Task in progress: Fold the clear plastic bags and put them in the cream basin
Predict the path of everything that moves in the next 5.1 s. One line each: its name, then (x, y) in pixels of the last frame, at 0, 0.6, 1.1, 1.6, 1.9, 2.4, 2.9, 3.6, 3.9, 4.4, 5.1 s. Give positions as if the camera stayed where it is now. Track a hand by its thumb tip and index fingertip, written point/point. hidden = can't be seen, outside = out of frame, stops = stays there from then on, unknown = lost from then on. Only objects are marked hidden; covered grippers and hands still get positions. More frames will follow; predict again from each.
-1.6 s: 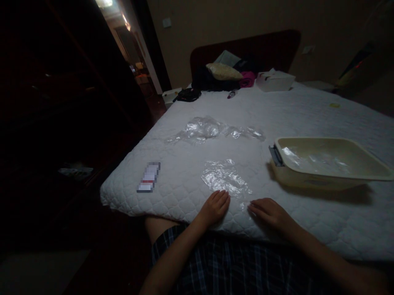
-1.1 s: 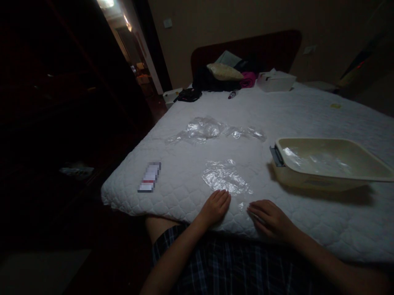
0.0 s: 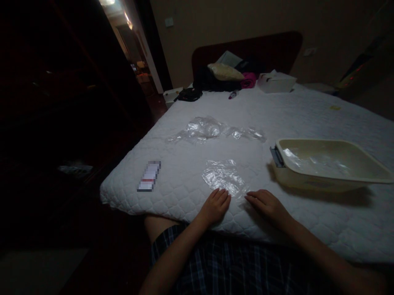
clear plastic bag: (225, 179) (221, 176) (219, 175) (218, 176) (219, 175) (220, 175) (221, 174) (223, 177) stops
left hand: (226, 205)/(231, 197) (227, 205)/(231, 198) (227, 205)/(231, 198) (227, 205)/(231, 199) (226, 205)/(231, 199) (226, 206)/(232, 200) (220, 201)/(222, 190) stops
right hand: (253, 201)/(245, 198) (238, 187)/(229, 186) (227, 181)/(220, 183) (223, 184)/(216, 183) (222, 184)/(215, 180) (221, 188)/(217, 187) (221, 187)/(216, 184) (244, 182)/(240, 179) (255, 192)/(251, 187) (254, 203)/(246, 196) (249, 189)/(243, 185)

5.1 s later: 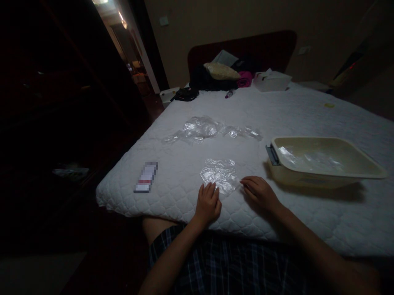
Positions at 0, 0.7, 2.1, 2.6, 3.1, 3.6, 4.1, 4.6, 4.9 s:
right hand: (245, 187)/(239, 184) (227, 177)/(222, 171) (240, 168)/(240, 168) (234, 170)/(234, 171) stops

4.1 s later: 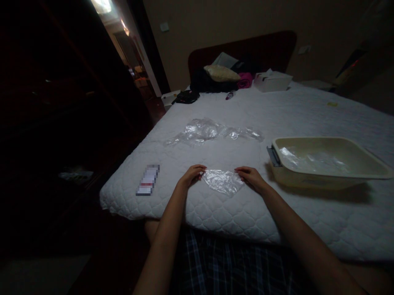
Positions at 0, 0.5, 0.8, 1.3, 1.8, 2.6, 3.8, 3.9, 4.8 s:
left hand: (206, 170)/(207, 169) (207, 172)/(206, 169) (207, 171)/(206, 169) (200, 171)/(199, 175) (207, 176)/(204, 179) (209, 178)/(207, 176) stops
right hand: (237, 172)/(235, 170) (236, 171)/(236, 169) (236, 171)/(236, 169) (243, 171)/(244, 171) (241, 177)/(242, 181) (241, 180)/(241, 179) stops

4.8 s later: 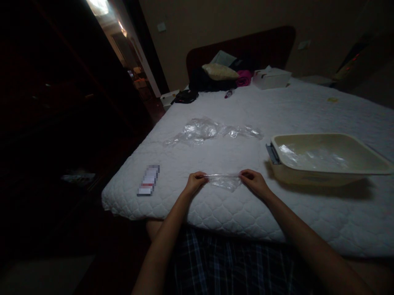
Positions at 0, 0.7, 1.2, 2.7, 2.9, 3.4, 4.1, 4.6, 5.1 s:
left hand: (209, 179)/(207, 176) (208, 180)/(207, 177) (209, 180)/(209, 179) (216, 194)/(220, 185) (222, 195)/(223, 182) (221, 196)/(223, 184) (217, 201)/(218, 186) (216, 200)/(217, 186) (215, 202)/(215, 188)
right hand: (240, 176)/(240, 175) (243, 177)/(241, 174) (239, 181)/(236, 174) (229, 189)/(227, 189) (232, 190)/(228, 188) (226, 187)/(223, 178) (231, 192)/(230, 178) (236, 186)/(232, 175) (238, 185)/(236, 174)

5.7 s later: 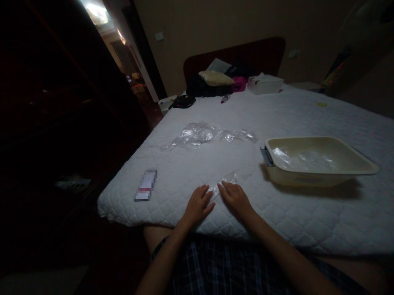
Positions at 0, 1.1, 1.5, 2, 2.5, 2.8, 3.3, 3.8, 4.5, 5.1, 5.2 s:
clear plastic bag: (220, 186) (224, 193) (223, 192) (223, 184) (223, 181) (220, 182) stops
left hand: (213, 205)/(214, 193) (219, 197)/(222, 193) (218, 195)/(220, 193) (219, 190)/(220, 194) (220, 187)/(218, 193) (219, 188)/(218, 193) (217, 185)/(218, 192) (218, 184)/(216, 190) (218, 181)/(214, 188) (214, 179)/(212, 185) (212, 182)/(213, 182)
right hand: (226, 194)/(218, 187) (234, 194)/(226, 190) (230, 196)/(226, 193) (229, 192)/(228, 188) (230, 192)/(228, 188) (230, 193)/(223, 185) (230, 193)/(221, 185) stops

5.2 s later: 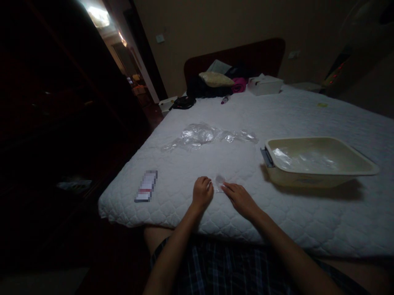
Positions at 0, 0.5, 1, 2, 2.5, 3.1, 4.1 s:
clear plastic bag: (219, 184) (220, 185) (222, 185) (224, 191) (224, 191) (226, 191) (315, 142)
left hand: (212, 183)/(213, 182) (216, 190)/(220, 183) (215, 188)/(218, 185) (221, 187)/(220, 189) (219, 184)/(219, 188) (225, 190)/(222, 189) (222, 185)/(221, 188)
right hand: (230, 194)/(220, 188) (230, 194)/(222, 185) (231, 192)/(229, 179) (229, 183)/(227, 188) (229, 186)/(227, 185) (230, 184)/(227, 184) (319, 139)/(319, 141)

